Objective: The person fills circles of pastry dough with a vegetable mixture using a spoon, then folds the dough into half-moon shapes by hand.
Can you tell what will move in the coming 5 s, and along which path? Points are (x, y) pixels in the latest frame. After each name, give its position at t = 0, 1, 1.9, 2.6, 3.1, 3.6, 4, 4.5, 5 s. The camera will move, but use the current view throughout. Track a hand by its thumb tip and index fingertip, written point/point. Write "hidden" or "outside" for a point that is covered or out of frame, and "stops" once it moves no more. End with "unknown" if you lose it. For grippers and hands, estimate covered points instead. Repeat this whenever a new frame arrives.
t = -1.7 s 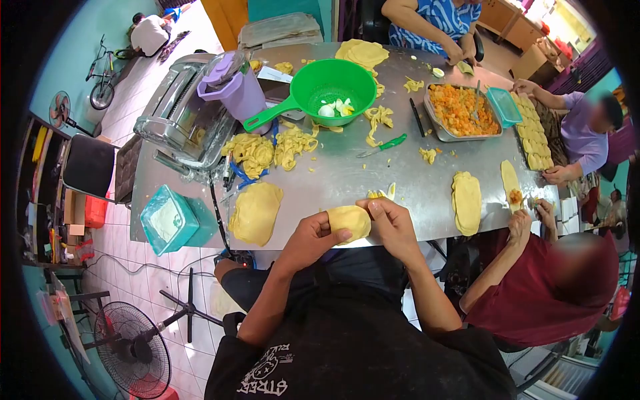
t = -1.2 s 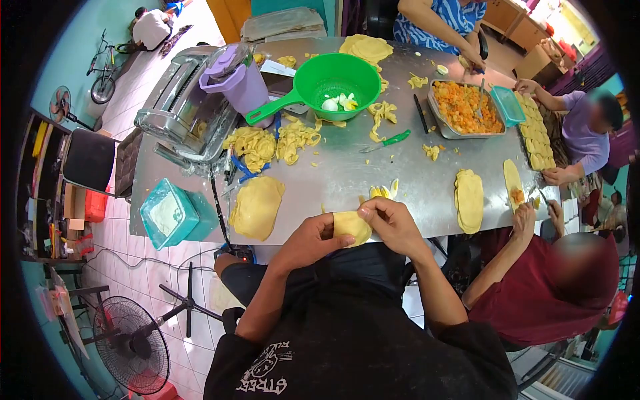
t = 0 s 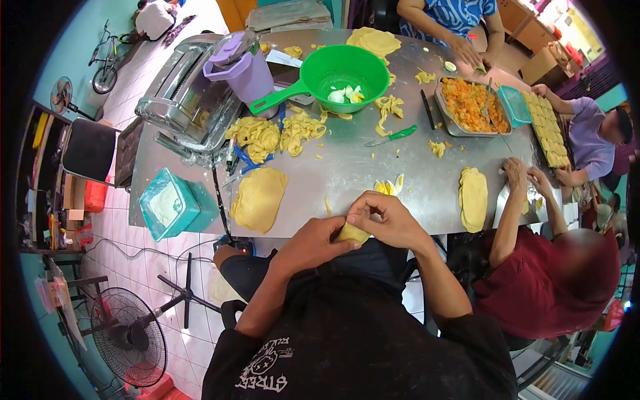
filled half-moon pastry: (352, 233) (350, 228) (350, 225) (347, 223) (352, 222) (350, 219) (341, 201) (332, 175) (337, 186)
left hand: (355, 247)/(346, 234) (355, 241)/(351, 230) (354, 236)/(351, 226) (351, 233)/(349, 225) (357, 230)/(356, 217) (355, 227)/(353, 211) (346, 210)/(344, 193) (338, 187)/(333, 165) (342, 198)/(333, 176)
right hand: (351, 220)/(350, 218) (356, 217)/(354, 211) (360, 210)/(356, 207) (359, 216)/(355, 207) (362, 208)/(361, 203) (363, 209)/(361, 202) (359, 188)/(354, 179) (355, 160)/(349, 152) (359, 166)/(353, 158)

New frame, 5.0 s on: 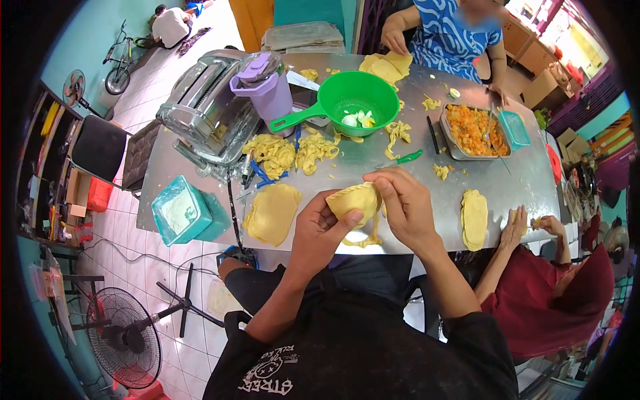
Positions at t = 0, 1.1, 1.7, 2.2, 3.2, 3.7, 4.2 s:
filled half-moon pastry: (354, 202) (366, 209) (368, 211) (365, 214) (365, 211) (360, 210) (365, 213)
left hand: (358, 213)/(350, 193) (371, 219)/(366, 202) (376, 221)/(370, 196) (372, 218)/(366, 197) (374, 217)/(368, 195) (366, 216)/(357, 194) (366, 221)/(356, 201)
right hand: (375, 185)/(369, 177) (383, 187)/(379, 182) (385, 191)/(381, 186) (384, 197)/(381, 190) stops

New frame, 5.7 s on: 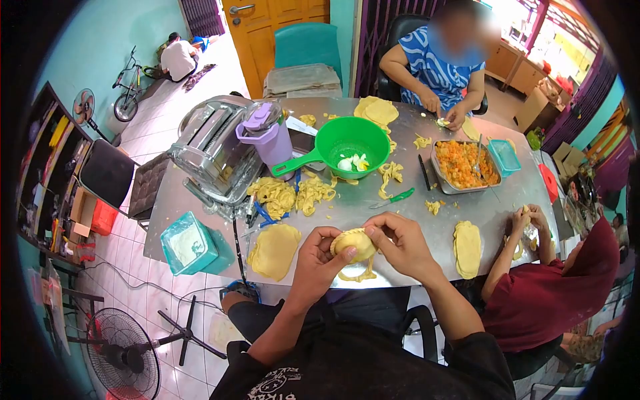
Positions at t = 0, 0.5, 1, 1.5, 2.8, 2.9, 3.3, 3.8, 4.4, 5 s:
filled half-moon pastry: (354, 245) (352, 244) (351, 241) (354, 238) (351, 238) (348, 237) (348, 237) (344, 232) (344, 233) (335, 228)
left hand: (353, 249)/(341, 235) (351, 248)/(340, 234) (350, 245)/(338, 232) (349, 244)/(339, 232) (345, 242)/(336, 230) stops

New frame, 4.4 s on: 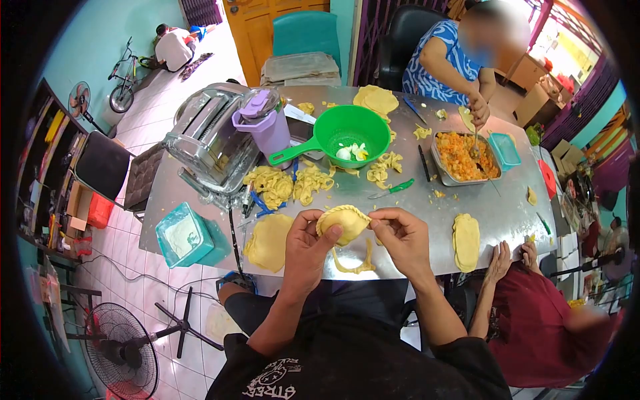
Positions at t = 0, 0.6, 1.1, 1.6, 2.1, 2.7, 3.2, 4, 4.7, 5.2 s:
filled half-moon pastry: (343, 224) (335, 219) (338, 223) (349, 229) (350, 227) (355, 241) (368, 208) (358, 234) (514, 123) (523, 185)
left hand: (338, 228)/(327, 216) (323, 219)/(322, 210) (326, 217)/(328, 211) (307, 205)/(344, 213) (314, 219)/(332, 202) (318, 245)/(346, 211) (300, 221)/(326, 209) (325, 221)/(353, 214) (357, 257)/(352, 243) (364, 276)/(361, 258)
right hand: (374, 223)/(369, 217) (363, 214)/(360, 208) (366, 227)/(365, 217) (388, 231)/(359, 198) (394, 220)/(359, 202) (402, 214)/(354, 213) (415, 196)/(371, 194) (408, 213)/(364, 208) (537, 137)/(518, 119) (540, 192)/(529, 184)

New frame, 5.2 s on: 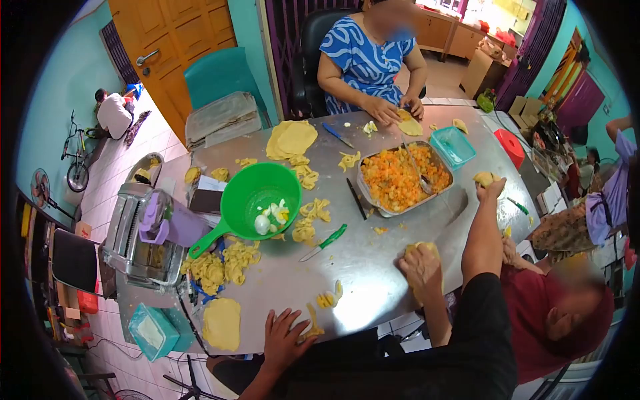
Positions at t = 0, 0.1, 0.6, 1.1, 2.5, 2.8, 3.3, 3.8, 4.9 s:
filled half-moon pastry: (484, 179) (478, 178) (471, 182) stops
thin strip of dough trimming: (314, 326) (314, 326) (314, 323) (267, 291) hidden hidden hidden hidden hidden
left hand: (316, 339)/(307, 324) (314, 337)/(307, 325) (309, 330)/(301, 326) (255, 311)/(252, 308) (221, 315)/(225, 308) (221, 315)/(226, 310) (224, 316)/(224, 309) (220, 317)/(223, 311) (221, 325)/(223, 321)
right hand: (505, 177)/(491, 171) (500, 175)/(485, 170) (496, 127)/(494, 130) (248, 315)/(249, 306) (228, 304)/(229, 296) (226, 313)/(222, 306) (228, 316)/(221, 305) (223, 314)/(216, 304) (219, 299)/(217, 295)

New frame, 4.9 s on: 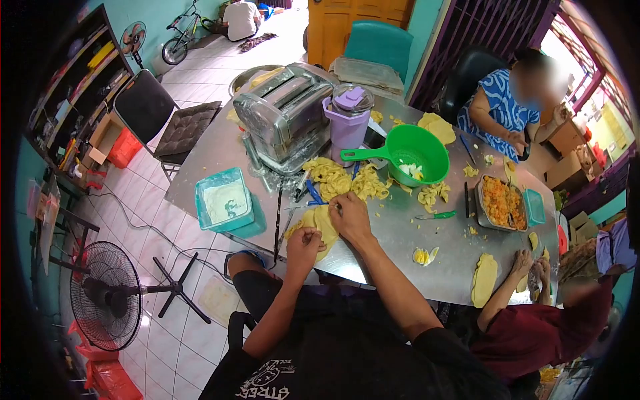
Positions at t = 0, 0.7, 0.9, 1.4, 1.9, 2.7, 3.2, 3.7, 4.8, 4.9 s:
flat oval dough sheet: (315, 227) (309, 233) (309, 235) (395, 209) (383, 241) stops
boiled egg wedge: (434, 254) (434, 254) (434, 254) (434, 254) (434, 254) (434, 254) (435, 253) (437, 239) (376, 263) (377, 263)
left hand: (319, 232)/(318, 231) (263, 232)/(263, 231) (261, 231)/(261, 228) (379, 213)/(375, 204) (365, 258)/(368, 250) (371, 266)/(369, 240) (384, 247)/(381, 224) (370, 251)/(369, 239) (371, 267)/(374, 257) (374, 268)/(376, 257)
right hand: (332, 209)/(332, 205) (296, 259)/(290, 249) (315, 239)/(305, 238) (410, 199)/(402, 195) (389, 272)/(383, 266) (390, 231)/(393, 218) (442, 251)/(437, 238) (436, 243)/(437, 238) (397, 261)/(400, 248) (423, 252)/(428, 239)

